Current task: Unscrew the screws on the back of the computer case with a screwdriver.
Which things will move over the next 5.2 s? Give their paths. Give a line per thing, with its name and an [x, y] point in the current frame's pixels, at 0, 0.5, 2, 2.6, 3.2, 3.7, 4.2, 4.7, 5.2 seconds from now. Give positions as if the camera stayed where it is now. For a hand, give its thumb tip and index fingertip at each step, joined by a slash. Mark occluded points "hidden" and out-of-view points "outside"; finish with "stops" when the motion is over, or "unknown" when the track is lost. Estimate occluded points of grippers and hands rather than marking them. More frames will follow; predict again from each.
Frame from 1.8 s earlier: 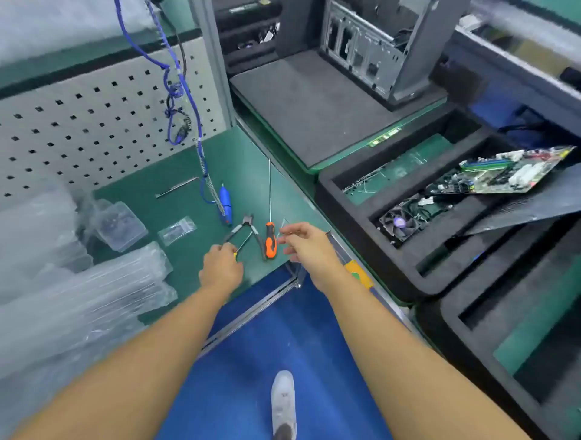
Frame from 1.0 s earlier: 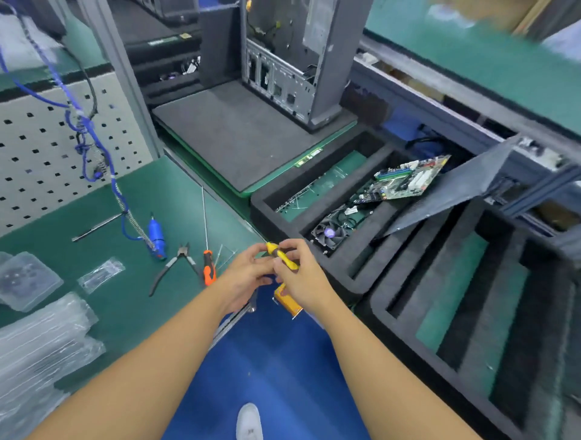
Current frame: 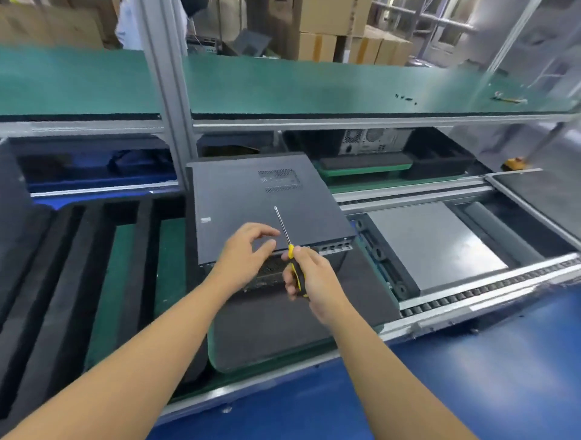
yellow and black screwdriver: [291, 253] [366, 259] [359, 265] [358, 263] [357, 263] [364, 268] [360, 266] [360, 269] [366, 267]
left hand: [273, 243]/[281, 236] [343, 244]/[350, 229] [343, 241]/[345, 238] [342, 242]/[344, 237] [342, 241]/[345, 237] [335, 249]/[345, 230] [340, 247]/[347, 227] stops
right hand: [294, 248]/[283, 261] [371, 263]/[361, 256] [364, 269]/[355, 259] [364, 266]/[355, 255] [364, 267]/[355, 256] [361, 263]/[352, 272] [357, 259]/[359, 272] [354, 270]/[362, 280] [365, 275]/[373, 276]

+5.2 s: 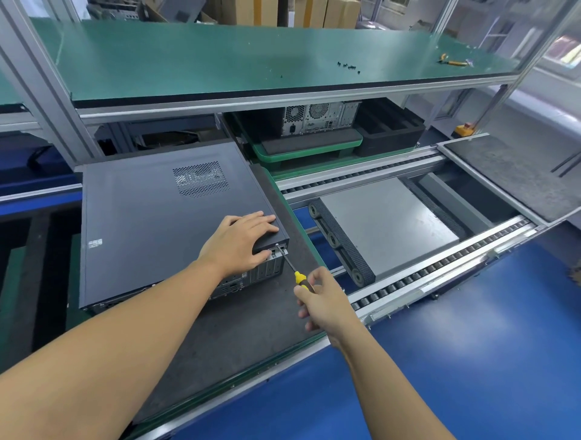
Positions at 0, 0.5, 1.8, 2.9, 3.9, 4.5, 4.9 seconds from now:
left hand: [270, 250]/[277, 228] [271, 251]/[276, 228] [270, 250]/[276, 228] [296, 265]/[291, 269] [294, 261]/[291, 258] [290, 260]/[292, 260] [287, 262]/[291, 258]
right hand: [299, 288]/[308, 287] [296, 288]/[302, 294] [295, 282]/[290, 298] [301, 274]/[297, 291] [307, 288]/[299, 290] [300, 291]/[295, 296] [303, 282]/[294, 292]

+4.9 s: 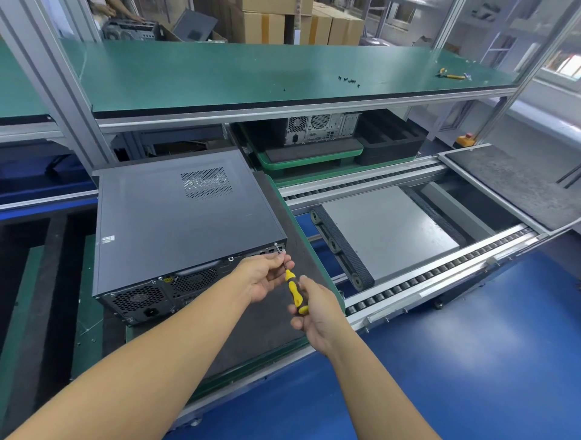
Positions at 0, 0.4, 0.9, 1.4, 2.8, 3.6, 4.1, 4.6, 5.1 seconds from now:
left hand: [284, 260]/[288, 256] [288, 257]/[286, 256] [289, 255]/[289, 256] [285, 262]/[286, 258] [277, 248]/[283, 248] [279, 242]/[286, 248] [284, 247]/[284, 250] [282, 247]/[283, 250] [276, 253]/[282, 253]

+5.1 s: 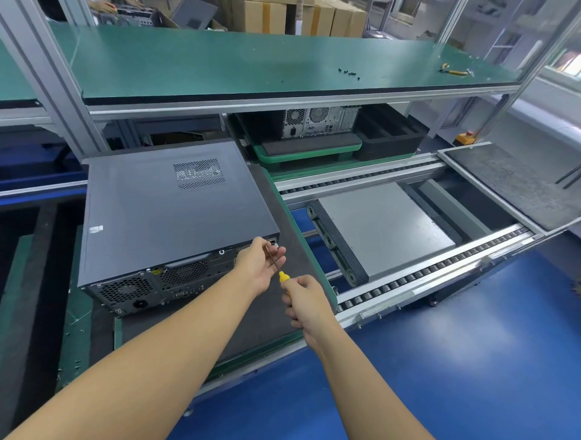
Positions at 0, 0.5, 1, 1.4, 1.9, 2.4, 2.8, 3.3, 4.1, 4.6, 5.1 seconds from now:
yellow and black screwdriver: [283, 277] [245, 277] [168, 312] [151, 321] [148, 316] [150, 310] [150, 311] [147, 313] [148, 314] [145, 315] [151, 314]
left hand: [269, 247]/[274, 247] [210, 285]/[218, 277] [144, 299]/[160, 300] [159, 293]/[160, 293] [158, 288]/[162, 286] [163, 282]/[165, 286] stops
right hand: [286, 281]/[285, 285] [246, 285]/[234, 287] [170, 317]/[160, 323] [149, 325]/[142, 332] [146, 318]/[140, 327] [151, 312]/[152, 316] [145, 315]/[149, 315] [148, 323]/[150, 342] [145, 324]/[155, 332] [149, 323]/[142, 341] [161, 321]/[136, 345]

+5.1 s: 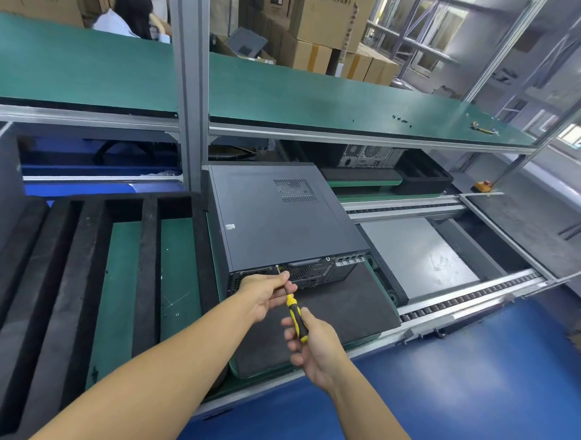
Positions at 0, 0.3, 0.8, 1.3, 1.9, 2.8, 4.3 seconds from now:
right hand: [299, 308]/[280, 325] [294, 312]/[300, 318] [301, 310]/[289, 321] [310, 304]/[294, 317] [298, 306]/[297, 313] [300, 316]/[285, 330] [293, 319]/[297, 322]

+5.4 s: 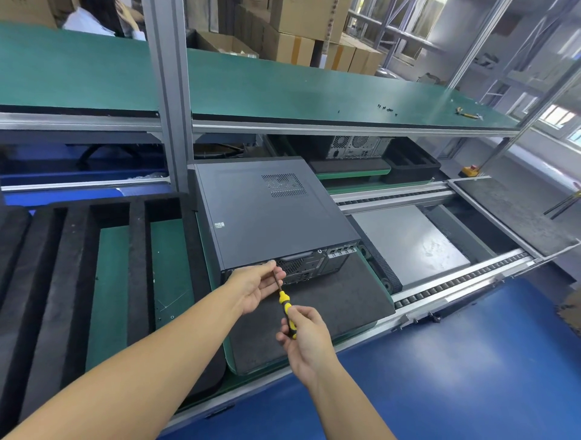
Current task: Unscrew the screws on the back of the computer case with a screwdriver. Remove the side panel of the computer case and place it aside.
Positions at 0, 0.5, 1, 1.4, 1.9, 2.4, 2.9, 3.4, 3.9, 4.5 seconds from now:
yellow and black screwdriver: [284, 298] [281, 296] [282, 296] [288, 296] [269, 304] [183, 320] [204, 318] [203, 329] [186, 339] [216, 326]
left hand: [277, 265]/[279, 268] [285, 266]/[285, 274] [280, 266]/[285, 271] [273, 262]/[279, 265] [226, 308]/[231, 304] [146, 361]/[162, 353] [182, 310]/[180, 341] [172, 331]/[185, 327] [184, 333]/[192, 328] [216, 312]/[207, 313]
right hand: [288, 311]/[286, 310] [277, 307]/[278, 307] [283, 305]/[282, 309] [286, 306]/[293, 305] [270, 319]/[277, 322] [186, 333]/[178, 328] [204, 332]/[199, 322] [204, 341]/[198, 334] [183, 352]/[182, 347] [260, 339]/[254, 337]

